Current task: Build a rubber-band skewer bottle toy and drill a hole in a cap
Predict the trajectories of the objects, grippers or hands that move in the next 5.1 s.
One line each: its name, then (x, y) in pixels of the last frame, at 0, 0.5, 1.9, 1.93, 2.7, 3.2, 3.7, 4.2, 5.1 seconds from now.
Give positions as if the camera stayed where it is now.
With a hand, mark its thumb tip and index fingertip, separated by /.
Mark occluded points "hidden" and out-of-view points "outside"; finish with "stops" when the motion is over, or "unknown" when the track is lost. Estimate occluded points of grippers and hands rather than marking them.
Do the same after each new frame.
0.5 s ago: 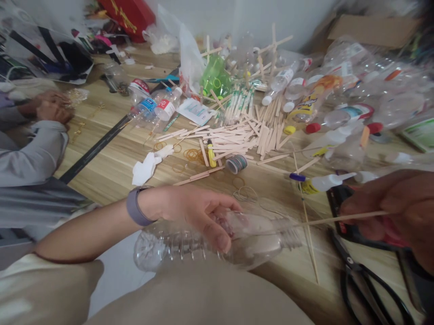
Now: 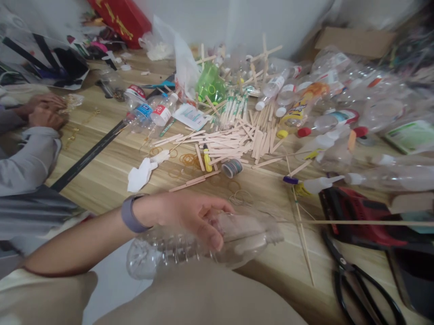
clear empty plastic bottle: (203, 244) (172, 219) (188, 215) (190, 215) (206, 215) (198, 217) (193, 216) (200, 220) (204, 199)
length of thin string: (254, 211) (254, 211) (278, 254) (285, 257) (261, 229) (249, 200) (247, 197) (241, 204) (243, 224)
left hand: (222, 259)/(231, 226) (196, 167)/(216, 180) (208, 170)/(222, 184) (209, 171)/(224, 184) (220, 175)/(238, 186) (213, 180)/(231, 191) (209, 178)/(226, 187) (219, 198)/(232, 193) (212, 199)/(214, 180)

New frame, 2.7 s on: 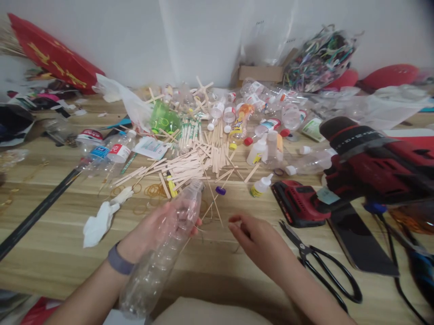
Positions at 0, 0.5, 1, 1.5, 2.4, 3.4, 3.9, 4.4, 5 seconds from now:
clear empty plastic bottle: (165, 248) (156, 253) (152, 254) (157, 256) (171, 229) (174, 231) (176, 234) (172, 247) (164, 263)
skewer with purple cap and wooden propeller: (220, 192) (220, 192) (220, 192) (220, 192) (220, 192) (220, 192) (220, 192) (220, 192) (211, 197)
length of thin string: (227, 242) (211, 217) (210, 214) (208, 221) (215, 242) hidden hidden (217, 248) (206, 229)
left hand: (175, 202)/(196, 207) (166, 210)/(191, 213) (165, 208)/(185, 211) (171, 226)/(190, 215) (179, 226)/(180, 205) (186, 233)/(183, 207) (185, 236)/(182, 207) (186, 233)/(189, 213) (178, 250)/(186, 225)
right hand: (232, 224)/(229, 224) (218, 204)/(227, 217) (215, 213)/(213, 212) (213, 206)/(220, 218) (226, 246)/(229, 250) unknown

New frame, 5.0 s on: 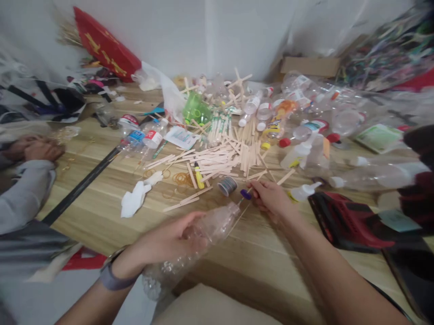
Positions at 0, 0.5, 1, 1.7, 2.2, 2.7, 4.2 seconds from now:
clear empty plastic bottle: (192, 248) (178, 264) (182, 255) (187, 237) (194, 228) hidden (197, 239)
skewer with purple cap and wooden propeller: (245, 195) hidden hidden (300, 234) (311, 251) (317, 245) (249, 220)
length of thin string: (237, 226) (229, 253) (259, 249) hidden hidden hidden (242, 277)
left hand: (207, 240)/(213, 217) (192, 264)/(197, 226) (187, 257)/(189, 219) (189, 242)/(187, 211) (191, 234)/(190, 204) unknown

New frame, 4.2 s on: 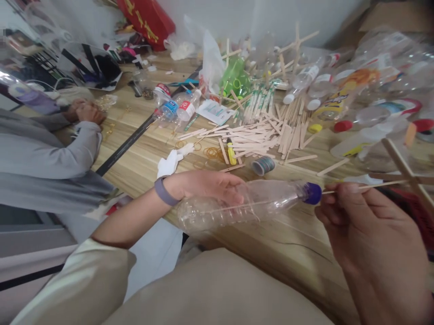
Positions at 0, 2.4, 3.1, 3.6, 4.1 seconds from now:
clear empty plastic bottle: (241, 204) (253, 202) (250, 205) (248, 207) (245, 208)
skewer with purple cap and wooden propeller: (312, 193) (333, 179) (336, 181) (327, 176) (323, 176)
length of thin string: (295, 245) (301, 239) (306, 239) (310, 239) (311, 235)
left hand: (254, 204)/(253, 202) (261, 191)/(267, 196) unknown
right hand: (330, 180)/(332, 192) (347, 170)/(345, 190) (348, 169)/(330, 168) (340, 168)/(318, 157) (334, 169)/(317, 159)

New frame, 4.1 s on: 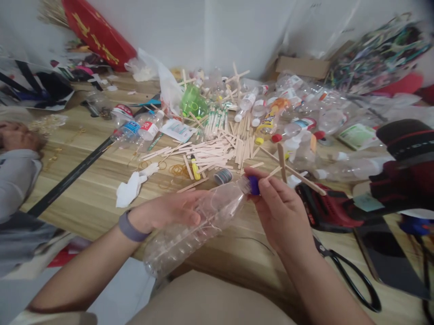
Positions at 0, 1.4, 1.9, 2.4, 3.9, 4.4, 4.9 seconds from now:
clear empty plastic bottle: (197, 226) (202, 225) (199, 233) (205, 237) (185, 211) (181, 206) (182, 212)
skewer with purple cap and wooden propeller: (253, 185) (249, 181) (254, 184) (261, 191) (221, 157) (209, 153) (216, 159)
length of thin string: (248, 238) (239, 238) (235, 237) (231, 236) (223, 214) (244, 220) (262, 226)
left hand: (208, 224)/(236, 203) (221, 223)/(232, 196) (217, 221)/(240, 209) (228, 219)/(246, 212) (198, 188)/(215, 180) (192, 182)/(202, 180) (197, 187)/(208, 178)
right hand: (257, 179)/(248, 171) (256, 177)/(246, 170) (261, 182)/(245, 173) (266, 177)/(240, 173) (234, 225)/(221, 236) unknown

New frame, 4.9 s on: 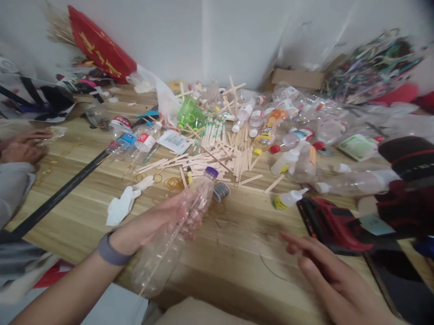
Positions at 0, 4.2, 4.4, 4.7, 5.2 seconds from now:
clear empty plastic bottle: (173, 235) (189, 209) stops
length of thin string: (261, 248) (233, 236) (235, 239) (240, 244) (242, 231)
right hand: (295, 253)/(281, 236) (249, 257)/(242, 245) (237, 265)/(226, 270) (249, 243)/(236, 239) (268, 238)/(263, 238)

